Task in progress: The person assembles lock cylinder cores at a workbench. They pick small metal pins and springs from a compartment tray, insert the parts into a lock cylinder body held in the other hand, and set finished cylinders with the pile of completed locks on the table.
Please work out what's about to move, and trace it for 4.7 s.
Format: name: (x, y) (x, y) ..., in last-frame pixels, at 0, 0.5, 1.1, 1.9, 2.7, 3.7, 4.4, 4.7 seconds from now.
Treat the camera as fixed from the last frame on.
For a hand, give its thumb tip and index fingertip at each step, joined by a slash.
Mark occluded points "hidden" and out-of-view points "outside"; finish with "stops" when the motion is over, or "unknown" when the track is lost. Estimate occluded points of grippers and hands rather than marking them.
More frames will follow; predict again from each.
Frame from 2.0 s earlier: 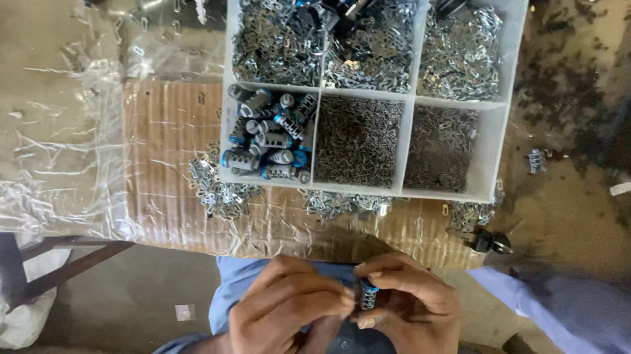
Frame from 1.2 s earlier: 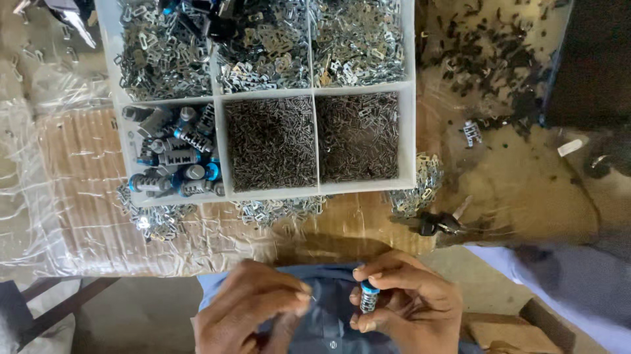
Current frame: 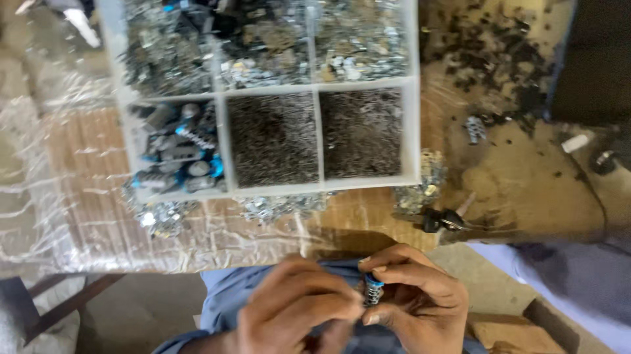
grey lock cylinder with blue cap: (374, 290) (334, 289) (324, 302) (335, 281) (356, 288) (357, 290) (343, 329) (484, 283)
left hand: (355, 290)/(352, 287) (314, 312)/(306, 301) (262, 262)/(221, 222) (292, 296)/(280, 292) (286, 288)/(283, 274) (360, 298)/(350, 292) (344, 338)/(357, 303) (408, 279)/(423, 246)
right hand: (368, 311)/(381, 272) (333, 318)/(338, 276) (331, 314)/(326, 279) (330, 304)/(337, 264) (348, 305)/(357, 267) (355, 304)/(366, 275) (350, 346)/(345, 324) (487, 295)/(486, 271)

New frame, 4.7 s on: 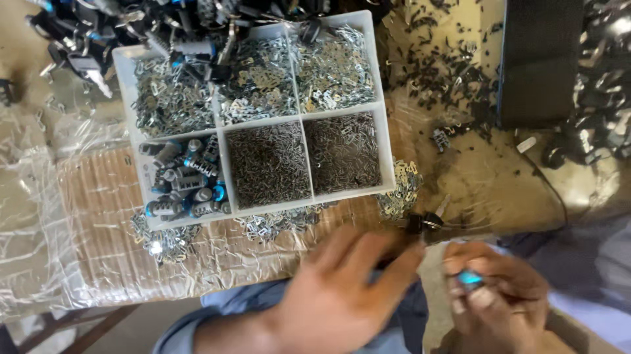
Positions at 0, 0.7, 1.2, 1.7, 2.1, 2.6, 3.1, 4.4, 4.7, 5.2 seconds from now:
grey lock cylinder with blue cap: (469, 280) (323, 303) hidden hidden hidden hidden hidden hidden hidden hidden
black-headed keys on a ring: (423, 223) (228, 329) hidden hidden hidden hidden hidden hidden hidden hidden
grey lock cylinder with blue cap: hidden hidden hidden (229, 174) (318, 134) (323, 150) (314, 147) (301, 171) (303, 175) (321, 149)
left hand: (397, 281)/(405, 248) (263, 323)/(240, 316) (220, 240)/(186, 205) (222, 189)/(216, 166) (274, 166)/(266, 161) (288, 176)/(277, 162) (287, 170)/(281, 154) (293, 187)/(285, 172) (299, 193)/(287, 181) (294, 172)/(284, 161)
right hand: (474, 292)/(470, 269) (335, 308)/(331, 289) (306, 314)/(301, 264) (285, 181)/(269, 147) (335, 132)/(321, 112) (338, 149)/(326, 134) (316, 166)/(313, 118) (319, 176)/(301, 164) (315, 180)/(302, 168) (324, 168)/(324, 124)

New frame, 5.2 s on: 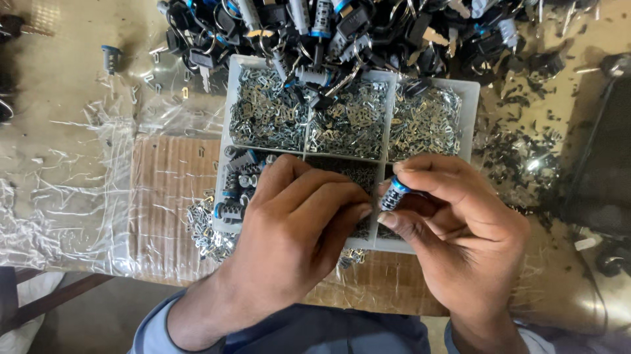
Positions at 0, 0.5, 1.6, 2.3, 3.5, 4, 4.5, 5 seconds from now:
grey lock cylinder with blue cap: (393, 195) (389, 201) (387, 211) (392, 192) (395, 202) (406, 186) (390, 203) (370, 210)
left hand: (361, 209)/(358, 198) (356, 208)/(348, 188) (361, 226)/(358, 216) (362, 213)/(362, 200) (370, 217)/(376, 199) (358, 201)/(347, 198) (363, 220)/(358, 214) (345, 226)/(335, 212)
right hand: (389, 212)/(405, 173) (387, 216)/(401, 182) (385, 216)/(400, 203) (391, 207)/(408, 172) (394, 212)/(409, 193) (399, 206)/(423, 169) (392, 211)/(406, 198) (371, 221)/(387, 209)

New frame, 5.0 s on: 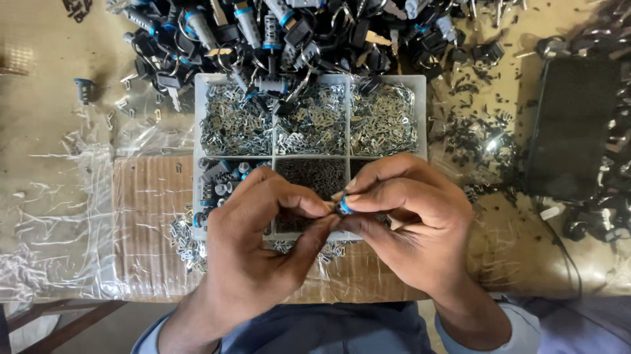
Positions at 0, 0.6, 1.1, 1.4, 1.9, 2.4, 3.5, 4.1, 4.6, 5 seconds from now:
grey lock cylinder with blue cap: (343, 206) (356, 179) (401, 330) (389, 349) (394, 323) (475, 316) (408, 333) (365, 325) (368, 323) (358, 323)
black-headed keys on a ring: hidden hidden hidden hidden hidden (341, 316) (438, 268) stops
left hand: (322, 224)/(309, 212) (308, 194)/(304, 186) (447, 282)/(452, 258) outside outside (344, 326)/(354, 308) (307, 315)/(316, 295) (296, 316)/(301, 304) (347, 323)/(350, 317) (294, 299)/(290, 291)
right hand: (346, 217)/(358, 203) (352, 198)/(364, 157) (391, 343)/(412, 317) outside/(403, 344) (386, 345)/(404, 321) (462, 330)/(497, 309) outside/(412, 321) (357, 348)/(370, 309) (363, 341)/(375, 303) (354, 344)/(369, 300)

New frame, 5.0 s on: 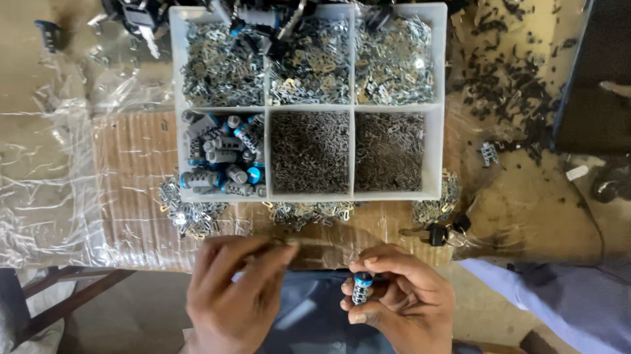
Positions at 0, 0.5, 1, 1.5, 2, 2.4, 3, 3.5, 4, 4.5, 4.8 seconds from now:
grey lock cylinder with blue cap: (361, 288) (362, 290) (423, 301) (406, 317) (381, 298) (409, 305) (375, 289) (330, 303) stops
left hand: (294, 265)/(290, 256) (344, 305)/(350, 295) (380, 244)/(395, 210) (362, 278)/(367, 243) (364, 313)/(371, 302) (376, 263)/(390, 234) (360, 304)/(358, 294) (264, 265)/(245, 239) (259, 271)/(232, 236) (246, 275)/(219, 241) (249, 280)/(244, 267)
right hand: (357, 308)/(373, 265) (359, 312)/(368, 281) (417, 320)/(440, 287) (399, 331)/(408, 303) (371, 320)/(385, 285) (404, 317)/(420, 289) (368, 317)/(383, 282) (333, 329)/(328, 287) (330, 329)/(320, 293) (331, 327)/(323, 291) (332, 324)/(325, 289)

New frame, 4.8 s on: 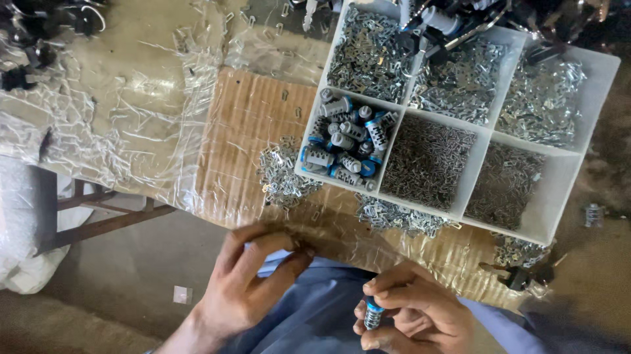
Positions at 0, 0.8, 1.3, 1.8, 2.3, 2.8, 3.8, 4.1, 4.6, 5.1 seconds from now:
grey lock cylinder with blue cap: (374, 313) (373, 298) (380, 305) (365, 298) (361, 312) (365, 308) (380, 314) (384, 305) (386, 302) (496, 336)
left hand: (302, 265)/(307, 252) (350, 316)/(363, 310) (316, 268)/(317, 257) (351, 321)/(362, 311) (359, 321)/(355, 308) (337, 272)/(336, 245) (319, 268)/(319, 228) (310, 265)/(319, 256) (376, 321)/(383, 314) (482, 345)/(509, 322)
right hand: (371, 332)/(377, 297) (370, 313)/(382, 284) (370, 329)/(386, 287) (362, 330)/(375, 288) (359, 340)/(367, 292) (354, 334)/(366, 292) (371, 334)/(386, 296) (375, 325)/(397, 277) (382, 325)/(397, 294) (485, 345)/(513, 327)

